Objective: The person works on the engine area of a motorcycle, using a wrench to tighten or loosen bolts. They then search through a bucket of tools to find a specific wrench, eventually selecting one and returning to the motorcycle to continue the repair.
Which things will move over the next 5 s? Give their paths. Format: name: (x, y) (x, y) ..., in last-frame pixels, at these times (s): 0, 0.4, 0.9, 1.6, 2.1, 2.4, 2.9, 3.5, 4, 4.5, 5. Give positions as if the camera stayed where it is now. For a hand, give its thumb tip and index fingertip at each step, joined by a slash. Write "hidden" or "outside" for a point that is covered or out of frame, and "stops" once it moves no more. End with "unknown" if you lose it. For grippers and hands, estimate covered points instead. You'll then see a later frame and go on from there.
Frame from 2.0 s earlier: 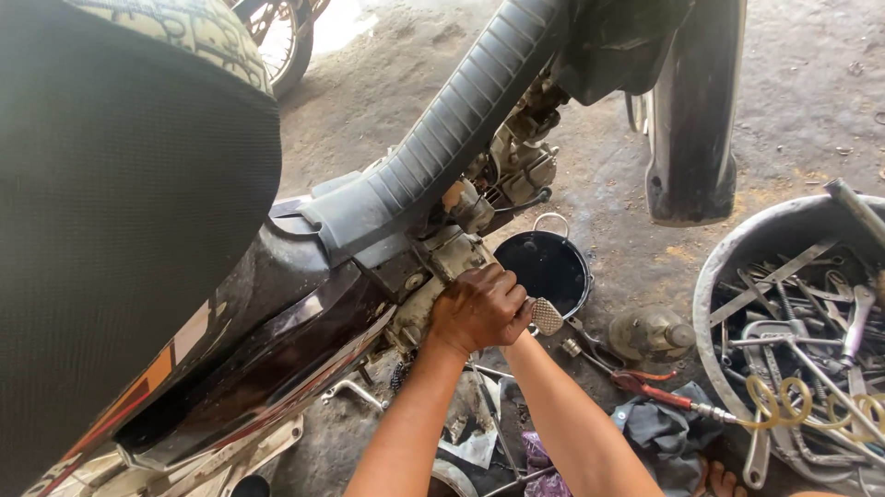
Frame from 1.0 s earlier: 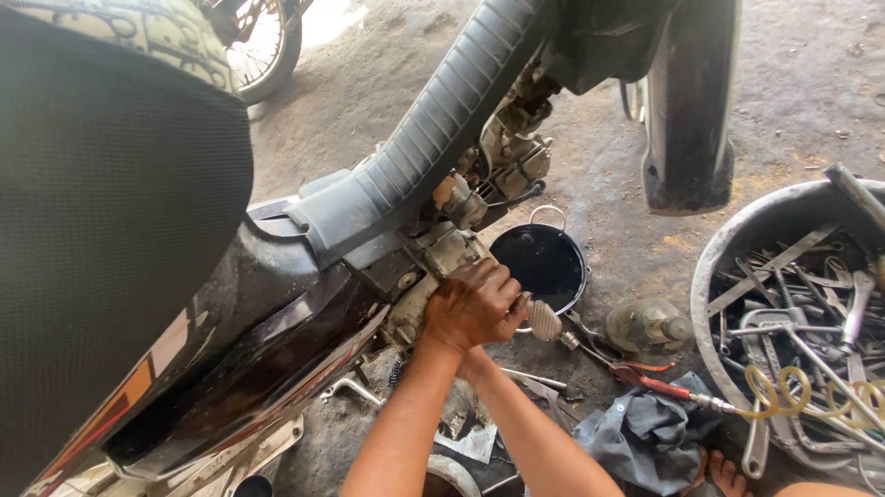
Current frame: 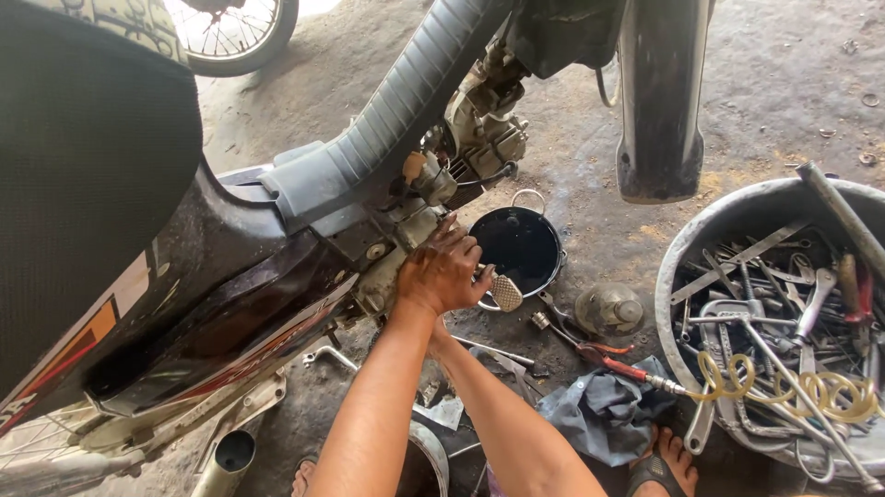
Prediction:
left hand: (491, 267)/(472, 256) (494, 270)/(474, 259) (490, 266)/(473, 249) (487, 270)/(471, 251) (486, 270)/(470, 254) (488, 267)/(470, 254) (476, 266)/(467, 262) (349, 336)/(375, 338) (351, 319)/(347, 293) (364, 313)/(354, 289) (376, 302)/(356, 280)
right hand: (412, 293)/(402, 291) (407, 297)/(403, 288) (409, 289)/(395, 295) (406, 274)/(396, 285) (424, 293)/(413, 303) (421, 292)/(410, 302) (448, 381)/(456, 386) (393, 326)/(396, 324) (374, 323)/(373, 311) (403, 296)/(390, 283) (411, 297)/(418, 291)

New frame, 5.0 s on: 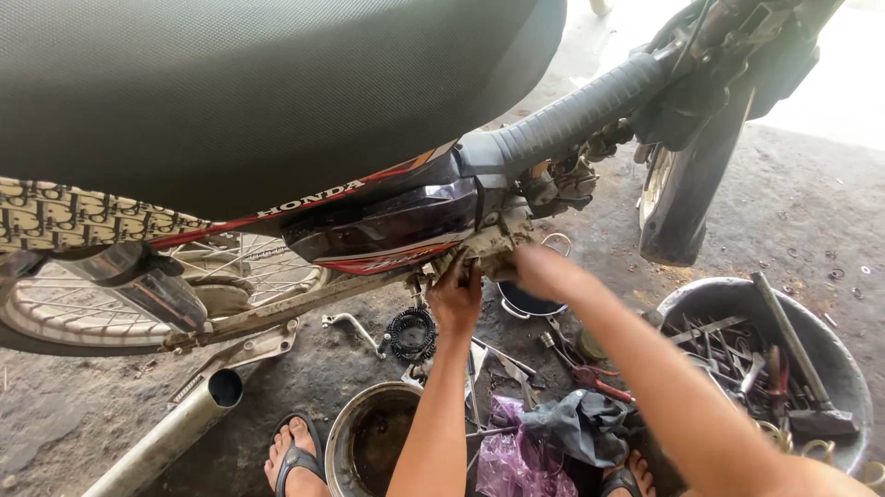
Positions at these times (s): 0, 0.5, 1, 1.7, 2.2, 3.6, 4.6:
small slim metal hand tool: hidden hidden (474, 323) (465, 334) (507, 381) (506, 389) (456, 337)
left hand: (477, 267)/(462, 248) (477, 268)/(462, 256) (485, 321)/(473, 311) (479, 346)/(473, 338) (511, 389)/(505, 372) (513, 398)/(511, 392) (509, 411)/(504, 395)
right hand: (507, 271)/(507, 271) (503, 303)/(510, 301) (471, 266)/(461, 250) (466, 260)/(477, 238) (467, 262)/(480, 234) (464, 252)/(477, 233) (470, 336)/(468, 351)

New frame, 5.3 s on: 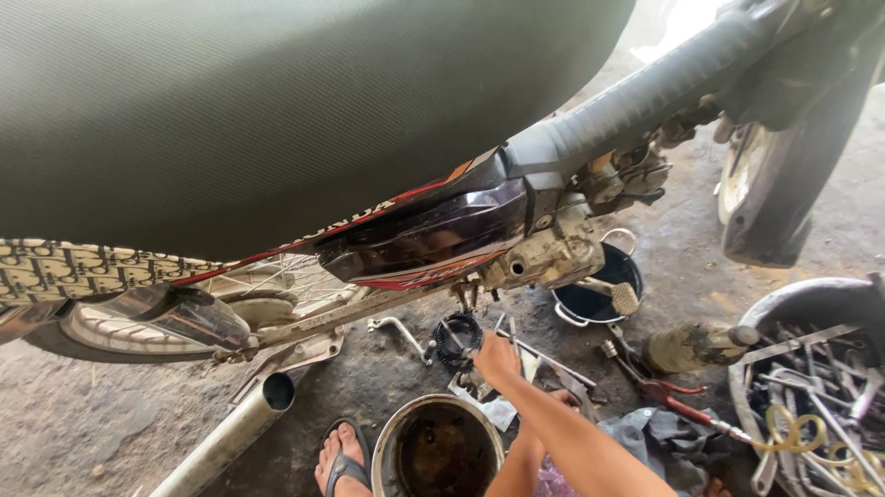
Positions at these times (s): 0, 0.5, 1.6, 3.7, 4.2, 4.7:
left hand: (570, 403)/(566, 402) (573, 339)/(570, 338) (623, 423)/(620, 413) unknown
right hand: (473, 352)/(485, 345) (608, 342)/(608, 331) (697, 456)/(709, 447) outside outside outside

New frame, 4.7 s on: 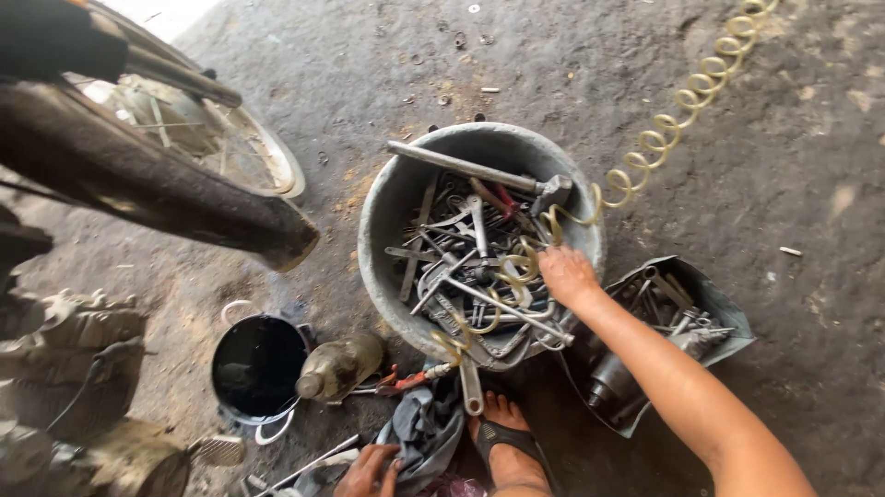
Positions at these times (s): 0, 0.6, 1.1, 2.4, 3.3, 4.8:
red air blow gun with coiled hose: (408, 381) (408, 381) (408, 381) (410, 343) (417, 344) (436, 293)
T-handle socket wrench: (501, 305) (501, 305) (488, 322) (450, 156) (520, 303) (519, 213)
metal C-clamp: (477, 331) (477, 331) (477, 331) (488, 216) (535, 331) (537, 233)
left hand: (398, 463)/(397, 446) (400, 470)/(398, 457) (385, 470)/(384, 459) (463, 455)/(463, 441) (456, 451)/(457, 439) (446, 431)/(446, 416)
right hand: (548, 264)/(548, 264) (486, 390)/(500, 382) (538, 358)/(531, 319) (537, 217)/(535, 208) (578, 348)/(561, 321) (576, 216)/(566, 211)

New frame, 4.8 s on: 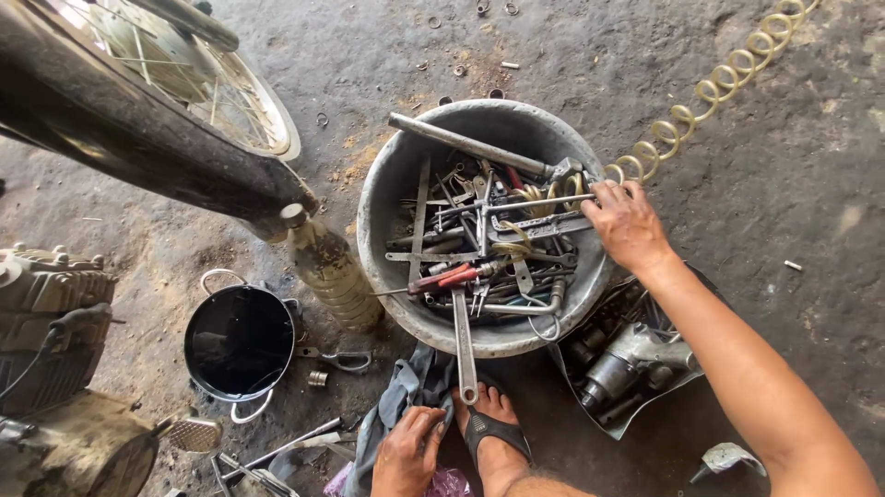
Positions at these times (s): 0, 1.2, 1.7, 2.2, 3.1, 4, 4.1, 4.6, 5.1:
silver pneumatic impact wrench: (629, 359) (629, 359) (629, 359) (629, 359) (629, 359) (629, 359) (629, 359) (640, 354) (704, 460)
red air blow gun with coiled hose: (440, 280) (435, 251) (427, 231) (433, 207) (438, 214) stops
metal C-clamp: (553, 226) (587, 184) hidden hidden hidden hidden hidden hidden hidden
L-shaped socket wrench: (523, 309) (486, 259) (479, 243) (488, 206) (516, 208) stops
left hand: (440, 426)/(440, 411) (428, 425)/(431, 413) (424, 428)/(426, 414) (419, 423)/(421, 411) (424, 422)/(426, 409) (421, 426)/(424, 414) (418, 425)/(422, 413) (399, 424)/(404, 416) (392, 419)/(395, 412)
right hand: (599, 213)/(589, 206) (529, 246)/(511, 239) (514, 228)/(502, 213) (532, 195)/(516, 169) (478, 294)/(485, 256) (507, 370)/(513, 332) (549, 387)/(553, 364) (654, 341)/(661, 340) (727, 444)/(737, 456)

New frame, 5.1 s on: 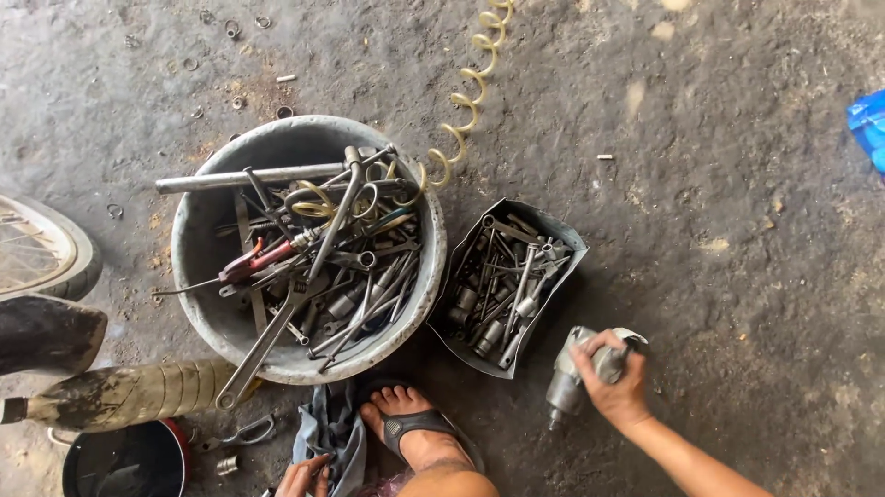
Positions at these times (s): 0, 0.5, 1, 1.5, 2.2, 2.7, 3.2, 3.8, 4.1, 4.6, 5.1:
silver pneumatic impact wrench: (575, 367) (557, 382) stops
slim dark wrench: hidden hidden hidden hidden hidden hidden hidden (503, 244) (503, 244) (503, 244) (482, 281)
left hand: (321, 465)/(322, 457) (307, 467)/(305, 459) (318, 472)/(318, 463) (323, 468)/(324, 459) (324, 470)/(325, 461) (320, 478)/(322, 467) (323, 480)/(325, 467) (322, 482)/(323, 469) (327, 476)/(327, 463) (316, 481)/(317, 467) (299, 493)/(299, 479)
right hand: (576, 349)/(587, 355) (581, 322)/(574, 306) (501, 308)/(505, 309) (515, 320)/(503, 306) (512, 327)/(512, 328) (521, 322)/(512, 316) (526, 317)/(521, 314) (500, 320)/(492, 314) (501, 315)/(492, 311) (504, 315)/(483, 309) (468, 244)/(467, 244)

